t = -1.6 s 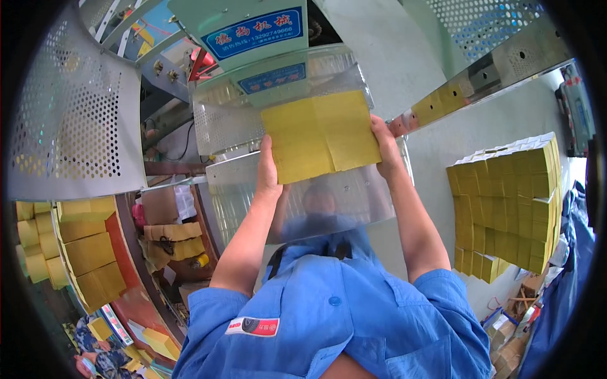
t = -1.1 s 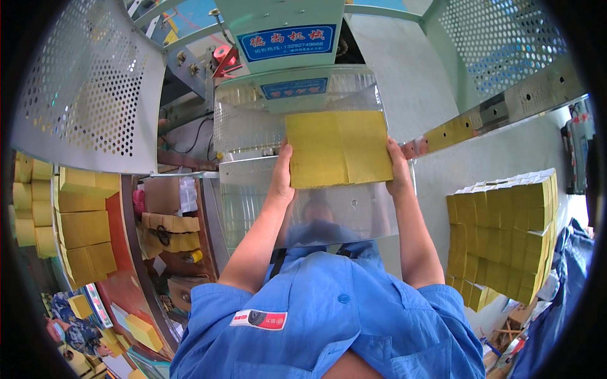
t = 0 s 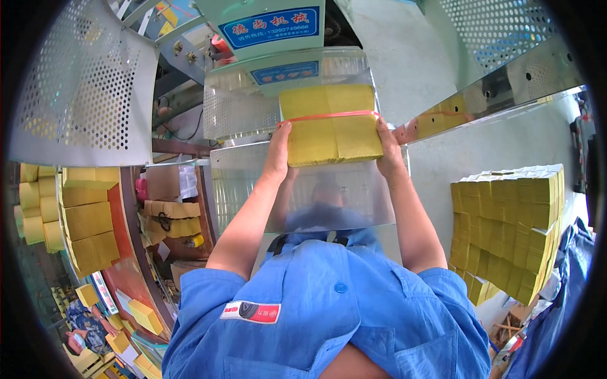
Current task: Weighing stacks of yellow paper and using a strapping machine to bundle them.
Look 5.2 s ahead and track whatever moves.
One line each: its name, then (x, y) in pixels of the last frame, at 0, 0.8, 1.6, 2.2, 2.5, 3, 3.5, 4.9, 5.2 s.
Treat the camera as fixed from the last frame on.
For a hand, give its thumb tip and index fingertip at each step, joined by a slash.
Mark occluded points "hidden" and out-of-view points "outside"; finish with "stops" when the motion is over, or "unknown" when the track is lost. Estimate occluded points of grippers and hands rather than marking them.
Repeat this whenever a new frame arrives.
stack of yellow paper: (331, 125) (349, 120) (303, 211) (299, 210) (299, 209) (299, 203) (364, 235) (501, 335) (512, 321)
left hand: (288, 123)/(297, 117) (280, 129)/(291, 125) (250, 185)/(254, 186) (252, 178)/(267, 179) (250, 176)/(269, 170) (242, 184)/(261, 173) (246, 238)/(245, 219) (492, 321)/(498, 306) (505, 306)/(503, 298)
right hand: (382, 120)/(367, 116) (377, 122)/(358, 115) (359, 168)/(356, 166) (360, 167)/(357, 166) (360, 162)/(349, 153) (370, 163)/(359, 149) (365, 182)/(352, 168) (465, 334)/(464, 326) (486, 323)/(481, 316)

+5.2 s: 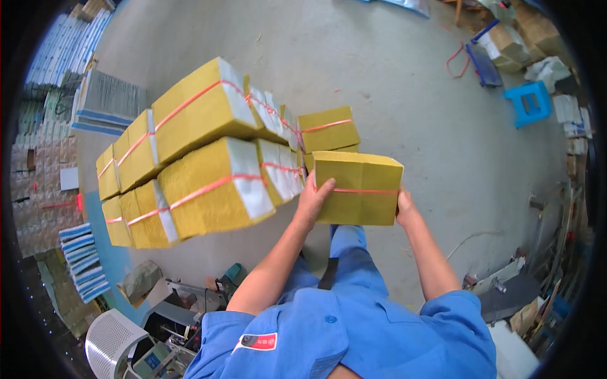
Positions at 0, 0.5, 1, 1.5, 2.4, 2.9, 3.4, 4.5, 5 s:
stack of yellow paper: (357, 188) (338, 113) (318, 115) (281, 237) hidden hidden hidden hidden hidden
left hand: (333, 180)/(326, 168) (309, 130)/(300, 136) (322, 145)/(301, 135) (265, 301)/(267, 291) unknown
right hand: (398, 177)/(384, 181) (362, 120)/(356, 135) (367, 127)/(359, 137) (316, 233)/(318, 238) (257, 358)/(259, 357) outside outside outside outside

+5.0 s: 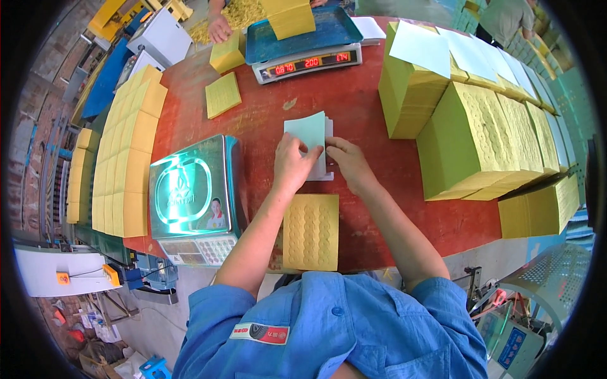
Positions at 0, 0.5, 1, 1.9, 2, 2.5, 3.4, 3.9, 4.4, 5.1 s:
white paper sheet: (305, 135) (303, 133) (303, 134) (305, 148) (302, 147) (276, 149) (287, 164) (510, 119) (468, 113) (488, 127)
white paper sheet: hidden hidden hidden (318, 141) (319, 139) (311, 143) (355, 150) (402, 217) (398, 236) (397, 248)
left hand: (320, 149)/(303, 153) (318, 147)/(303, 153) (319, 145)/(304, 151) (300, 148)/(296, 150) (297, 149)/(291, 151) (275, 151)/(270, 158) (264, 162)/(262, 177) (473, 102)/(470, 107) (440, 102)/(435, 109) (472, 105)/(465, 86)
right hand: (328, 148)/(321, 139) (326, 149)/(316, 142) (326, 151)/(316, 144) (317, 151)/(317, 148) (321, 149)/(324, 150) (328, 141)/(334, 147) (382, 152)/(375, 156) (421, 216)/(418, 218) (413, 230)/(414, 231) (414, 238)/(411, 236)

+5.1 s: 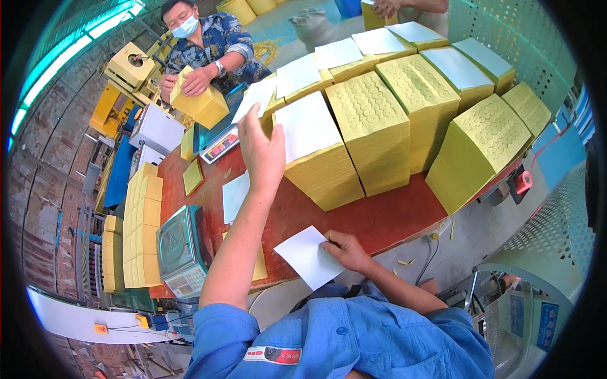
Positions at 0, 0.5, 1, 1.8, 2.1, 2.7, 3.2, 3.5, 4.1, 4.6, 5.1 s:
stack of yellow paper: (317, 158) (318, 161) (320, 198) (283, 269) (304, 247) (377, 356) outside (443, 376) (440, 374) (442, 365) outside
white paper sheet: (306, 126) (312, 126) (325, 180) (288, 252) (278, 231) (352, 324) (436, 361) (447, 364) hidden hidden hidden
white paper sheet: (309, 257) (346, 220) (342, 253) (355, 265) (337, 278) outside outside outside outside outside outside
left hand: (278, 122)/(267, 112) (319, 109)/(315, 99) (329, 165)/(329, 151) (289, 242)/(292, 222) (271, 230)/(281, 202) (353, 333)/(367, 324) (432, 368)/(439, 367) (452, 364)/(456, 364) (452, 363)/(454, 357) unknown
right hand: (323, 245)/(325, 244) (366, 215)/(362, 210) (362, 249)/(354, 229) (354, 274)/(350, 261) (347, 282)/(343, 271) outside outside outside outside outside outside

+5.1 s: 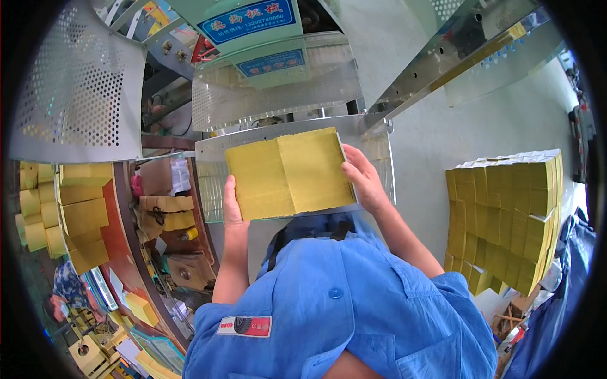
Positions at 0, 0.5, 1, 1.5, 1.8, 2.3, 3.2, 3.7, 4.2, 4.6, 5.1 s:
stack of yellow paper: (289, 174) (289, 174) (289, 174) (290, 172) (302, 129) (301, 120) (304, 115) (304, 110) (309, 108) (302, 119) (256, 178)
white paper sheet: (345, 163) (343, 145) hidden hidden hidden hidden hidden hidden hidden hidden hidden
left hand: (229, 177)/(247, 168) (230, 178)/(247, 169) (229, 178)/(247, 169) (237, 170)/(253, 160) (246, 126)/(260, 117) (251, 117)/(258, 110) (260, 118)/(259, 108) (265, 110)/(272, 105) (270, 105)/(279, 100) (264, 126)/(267, 117) (219, 198)/(222, 195)
right hand: (348, 161)/(339, 148) (351, 154)/(349, 149) (346, 152)/(344, 148) (344, 154)/(337, 146) (360, 114)/(350, 107) (358, 109)/(349, 102) (356, 105)/(344, 98) (353, 101)/(347, 99) (354, 102)/(346, 97) (350, 107)/(337, 103) (304, 152)/(307, 151)

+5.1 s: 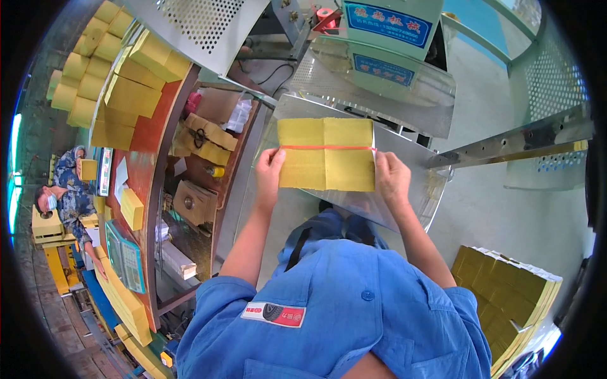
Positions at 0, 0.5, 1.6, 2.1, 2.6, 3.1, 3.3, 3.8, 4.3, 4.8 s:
stack of yellow paper: (325, 154) (337, 156) (333, 148) (322, 151) (309, 147) (309, 142) (328, 155) (397, 303) (420, 364) outside
white paper sheet: hidden hidden hidden hidden hidden hidden hidden (397, 283) (444, 351) (435, 368)
left hand: (282, 152)/(284, 151) (296, 156)/(295, 155) (268, 143)/(294, 136) (257, 136)/(273, 119) (289, 149)/(282, 114) (289, 175)/(295, 160) (291, 184)/(294, 174) (378, 320)/(414, 293) (428, 373)/(443, 360) outside/(434, 376)
right hand: (379, 157)/(379, 157) (389, 154)/(388, 153) (379, 147)/(375, 143) (389, 139)/(392, 123) (339, 144)/(343, 114) (369, 137)/(365, 127) (378, 159)/(374, 145) (400, 303)/(398, 292) (404, 369)/(406, 360) outside/(402, 378)

